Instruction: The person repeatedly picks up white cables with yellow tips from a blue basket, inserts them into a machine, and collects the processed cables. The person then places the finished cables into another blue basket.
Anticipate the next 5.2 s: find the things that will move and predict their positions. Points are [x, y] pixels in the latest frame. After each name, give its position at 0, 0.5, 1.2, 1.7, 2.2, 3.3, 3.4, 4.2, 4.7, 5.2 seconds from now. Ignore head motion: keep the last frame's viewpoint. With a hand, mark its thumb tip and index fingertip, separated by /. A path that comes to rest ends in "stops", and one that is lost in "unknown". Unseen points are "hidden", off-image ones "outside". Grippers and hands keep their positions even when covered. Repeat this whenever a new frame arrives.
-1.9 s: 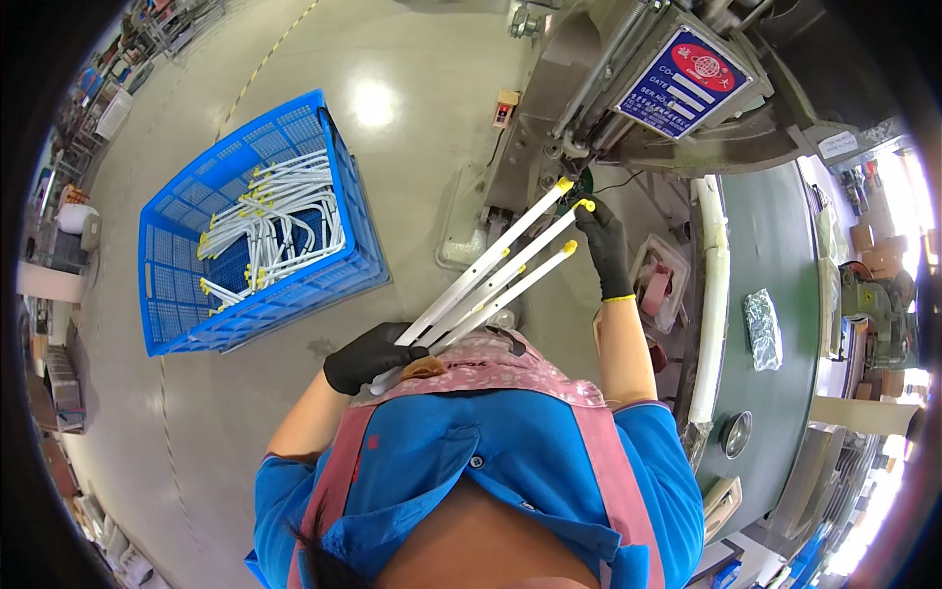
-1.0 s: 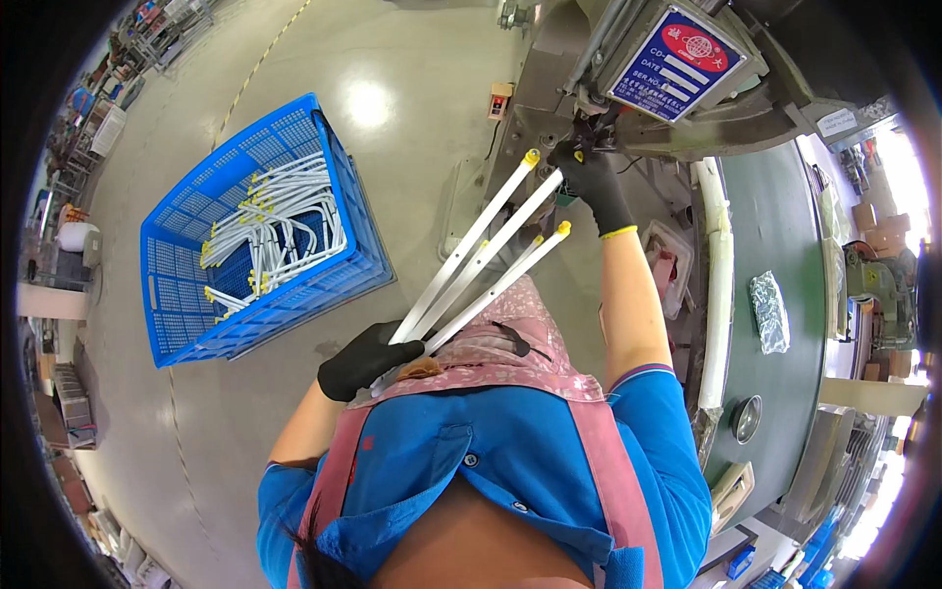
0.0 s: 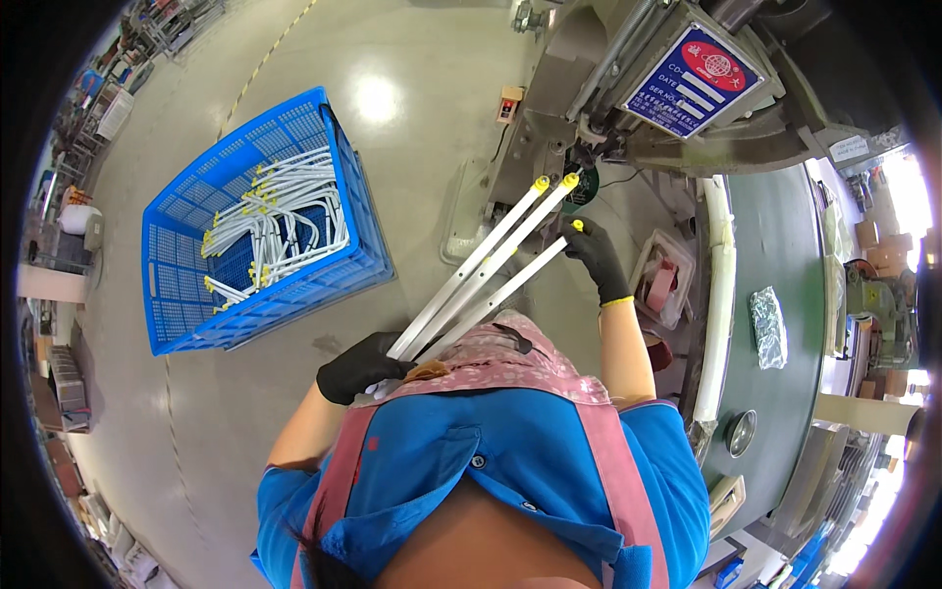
bundle of white U-shaped tubes with yellow tips: [478, 283] [474, 269] [462, 270] [467, 275] [454, 277] [408, 264] [408, 266] [438, 556] outside outside
left hand: [415, 368]/[426, 350] [423, 356]/[426, 345] [429, 353]/[432, 342] [424, 357]/[428, 345] [420, 361]/[424, 345] [444, 376]/[434, 333] [452, 375]/[438, 330] outside outside outside
right hand: [564, 224]/[558, 223] [580, 178]/[582, 172] [570, 168]/[572, 159] [562, 156]/[553, 157] [554, 167]/[548, 168] [518, 292]/[513, 300] [518, 297]/[512, 304] [538, 500]/[504, 504] outside outside

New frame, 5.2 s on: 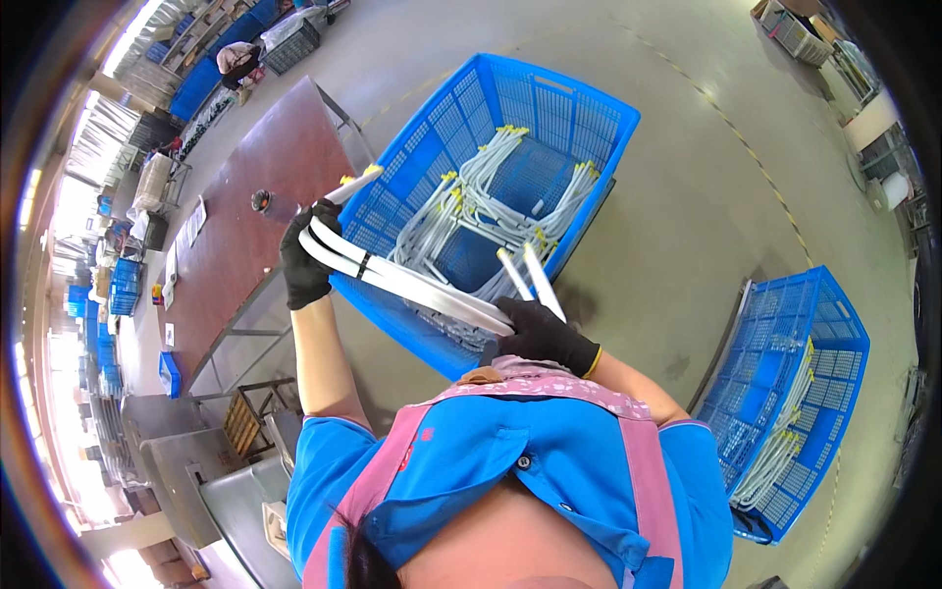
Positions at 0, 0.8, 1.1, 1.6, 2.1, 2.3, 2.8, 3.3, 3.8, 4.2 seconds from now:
bundle of white U-shaped tubes with yellow tips: [405, 283] [470, 297] hidden hidden hidden hidden hidden hidden hidden hidden
single white U-shaped tube with yellow tips: hidden hidden [460, 192] [460, 192] [460, 192] [460, 192] [460, 192] [456, 202] [487, 189] hidden
left hand: [302, 211]/[327, 197] [473, 323]/[473, 316] [528, 351]/[531, 339] [619, 408]/[617, 393] [591, 373]/[588, 366] [540, 336]/[538, 332] [481, 264]/[475, 262] [491, 274]/[489, 271] [555, 231]/[542, 219] [521, 291]/[517, 290]
right hand: [500, 340]/[493, 310] [629, 428]/[634, 429] [605, 461]/[606, 462] [633, 499]/[633, 496] [647, 502]/[647, 498] [658, 485]/[659, 480] [625, 269]/[638, 255] [593, 187]/[608, 182] [594, 190]/[607, 188] [589, 234]/[599, 219]

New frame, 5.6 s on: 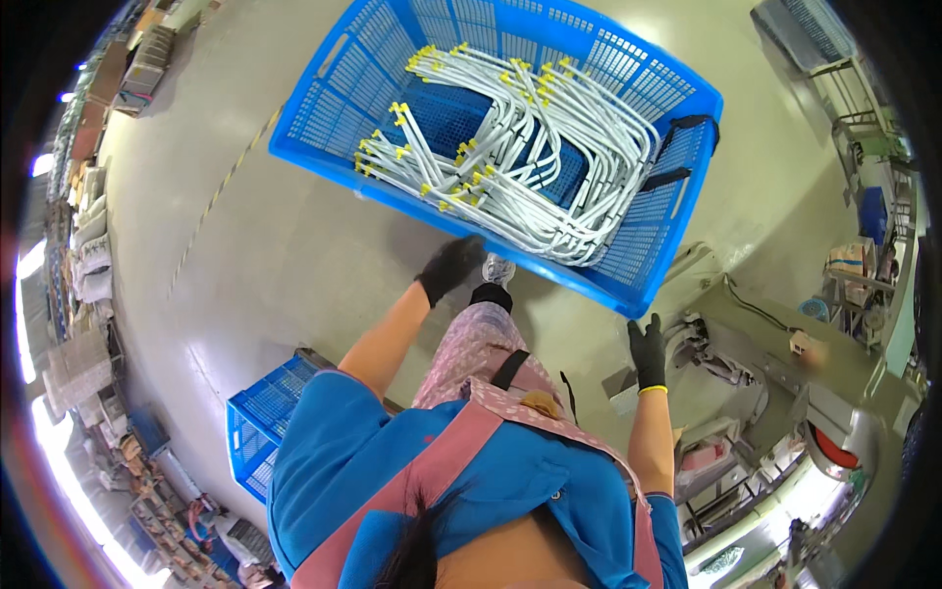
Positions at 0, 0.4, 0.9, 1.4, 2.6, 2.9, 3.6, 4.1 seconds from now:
bundle of white U-shaped tubes with yellow tips: hidden hidden [616, 202] [608, 209] [596, 204] [590, 214] [612, 101] [751, 156]
left hand: [480, 257]/[481, 245] [486, 194]/[481, 192] [609, 246]/[597, 225] [580, 240]/[583, 231] [562, 247]/[556, 249] [550, 254]/[548, 250] [591, 146]/[591, 138] [721, 313]/[710, 243]
right hand: [630, 324]/[653, 316] [642, 320]/[653, 327] [636, 321]/[654, 332] [630, 319]/[649, 327] [631, 312]/[650, 319] [631, 312]/[651, 320] [626, 301]/[642, 306] [642, 263]/[651, 257]

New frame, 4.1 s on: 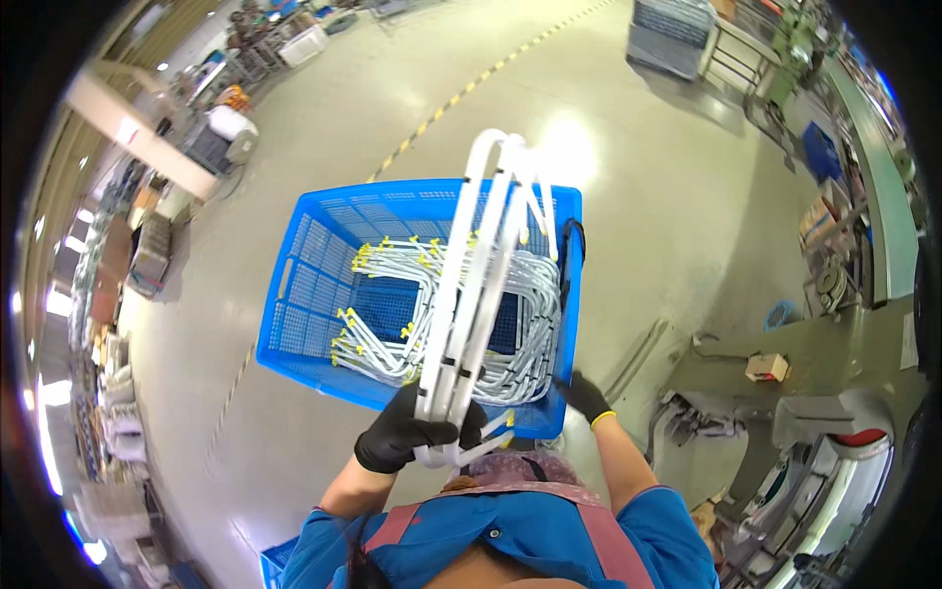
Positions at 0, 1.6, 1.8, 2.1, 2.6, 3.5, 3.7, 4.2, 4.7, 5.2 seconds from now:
bundle of white U-shaped tubes with yellow tips: [474, 294] outside outside outside outside outside outside outside [659, 582] [669, 571]
left hand: [457, 437]/[475, 380] outside outside outside outside outside outside outside outside outside
right hand: [554, 385]/[569, 373] outside outside [715, 575]/[736, 553] [788, 532]/[781, 512] [773, 528]/[778, 514] [771, 526]/[776, 513] [765, 511]/[769, 500] [760, 526]/[765, 510] [759, 519]/[765, 504]

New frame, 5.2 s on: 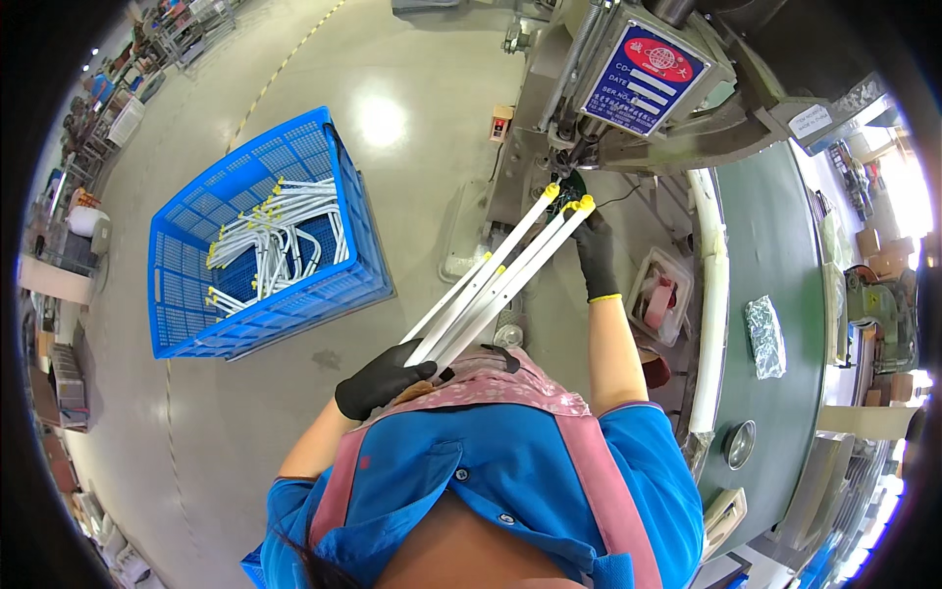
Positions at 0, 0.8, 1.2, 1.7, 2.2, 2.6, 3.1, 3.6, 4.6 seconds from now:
bundle of white U-shaped tubes with yellow tips: [489, 292] [473, 286] [465, 298] [471, 293] [474, 286] [454, 279] [454, 285] [442, 296] [442, 267]
left hand: [434, 367]/[443, 351] [421, 369]/[433, 352] [414, 367]/[429, 356] [419, 368]/[428, 353] [420, 376]/[429, 353] [424, 370]/[427, 353] [427, 369]/[428, 353] [411, 368]/[419, 350] [424, 342]/[429, 309]
right hand: [570, 216]/[570, 205] [560, 189]/[559, 179] [555, 193]/[555, 181] [559, 211]/[562, 205] [564, 198]/[571, 193] [557, 172]/[558, 167] [539, 167]/[539, 170] [534, 183]/[527, 189] [548, 286]/[536, 293]

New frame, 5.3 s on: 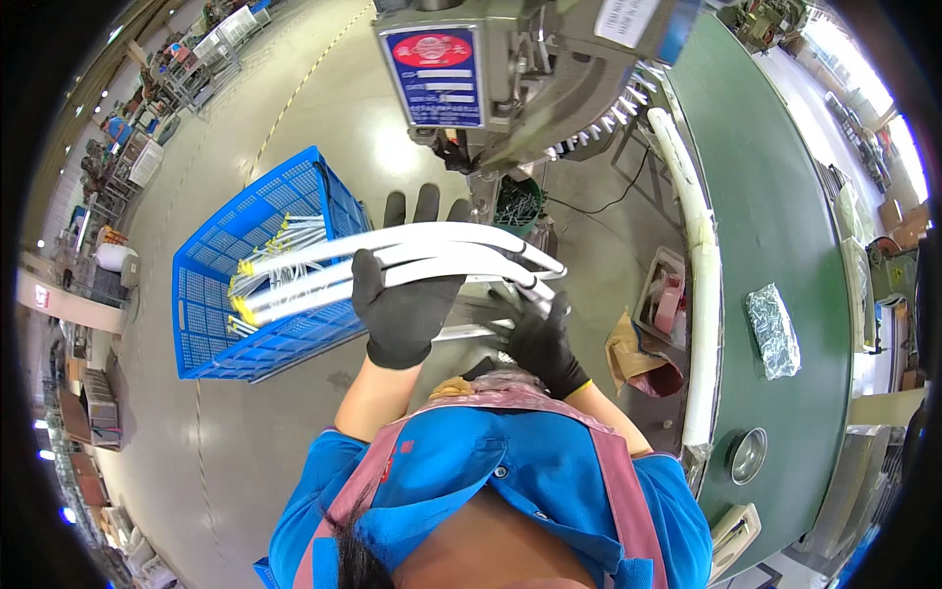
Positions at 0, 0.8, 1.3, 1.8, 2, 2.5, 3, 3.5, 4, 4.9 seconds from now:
bundle of white U-shaped tubes with yellow tips: [456, 262] [485, 289] [485, 291] [433, 321] [424, 323] [416, 317] [408, 330] [418, 325] [422, 320] [411, 312]
left hand: [352, 254]/[399, 191] [421, 333]/[414, 314] [458, 354]/[475, 330] [394, 391]/[407, 361] [380, 395]/[392, 371] [367, 381]/[382, 364] [363, 380]/[381, 366] [375, 381]/[391, 366] stops
right hand: [564, 289]/[503, 281] [477, 282]/[444, 291] [463, 390]/[442, 383] [501, 200]/[501, 183] [493, 198]/[496, 189] [480, 196]/[486, 188] [484, 193]/[490, 192] [490, 216]/[497, 210] [502, 223]/[510, 222] [480, 187]/[493, 182]

